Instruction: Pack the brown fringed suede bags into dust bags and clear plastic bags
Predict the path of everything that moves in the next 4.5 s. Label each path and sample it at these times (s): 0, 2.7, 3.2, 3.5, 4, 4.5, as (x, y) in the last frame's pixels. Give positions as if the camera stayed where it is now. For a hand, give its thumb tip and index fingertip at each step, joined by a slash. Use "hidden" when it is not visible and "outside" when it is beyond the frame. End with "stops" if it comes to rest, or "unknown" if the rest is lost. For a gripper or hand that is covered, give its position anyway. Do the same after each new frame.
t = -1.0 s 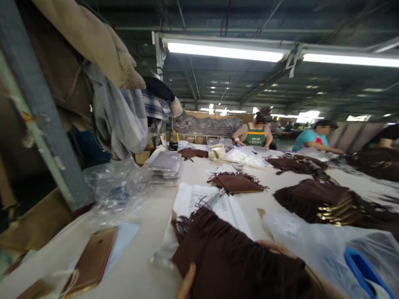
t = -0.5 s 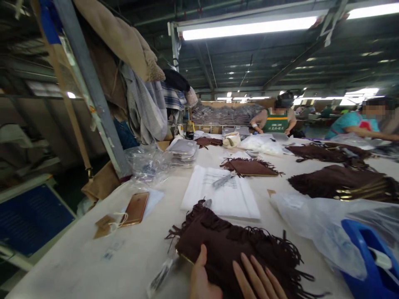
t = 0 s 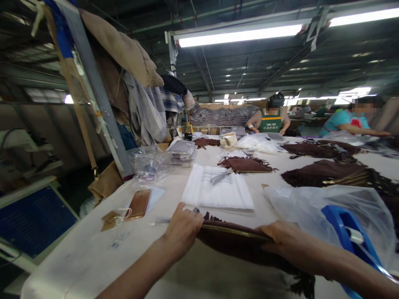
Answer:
brown fringed suede bag: (240, 243) (215, 254) (218, 247) (222, 241) (209, 247) (209, 247)

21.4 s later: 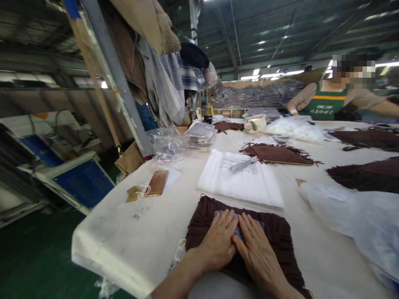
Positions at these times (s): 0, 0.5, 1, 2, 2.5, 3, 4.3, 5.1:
thin white printed dust bag: (240, 179) (240, 179) (240, 179) (240, 179) (240, 179) (240, 179) (237, 170) (237, 172)
right hand: (236, 239)/(236, 219) (233, 242)/(233, 225) (231, 239)/(235, 219) (284, 271)/(284, 246) unknown

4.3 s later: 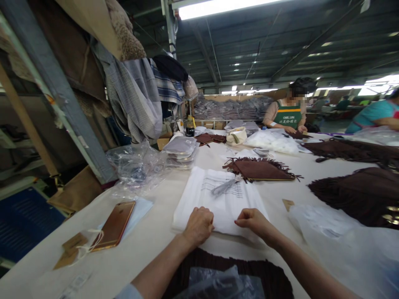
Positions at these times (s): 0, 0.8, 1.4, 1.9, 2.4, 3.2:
thin white printed dust bag: (219, 201) (219, 204) (222, 208) (224, 212) (222, 216) (227, 229)
left hand: (214, 227)/(212, 226) (201, 214)/(205, 215) (175, 210)/(179, 210) (170, 207)/(172, 207) (179, 224)/(176, 225) (175, 248)/(174, 264)
right hand: (236, 221)/(241, 224) (239, 219)/(241, 226) (282, 233)/(267, 231) (274, 226)/(274, 224) (272, 245)/(275, 243) (296, 284)/(294, 287)

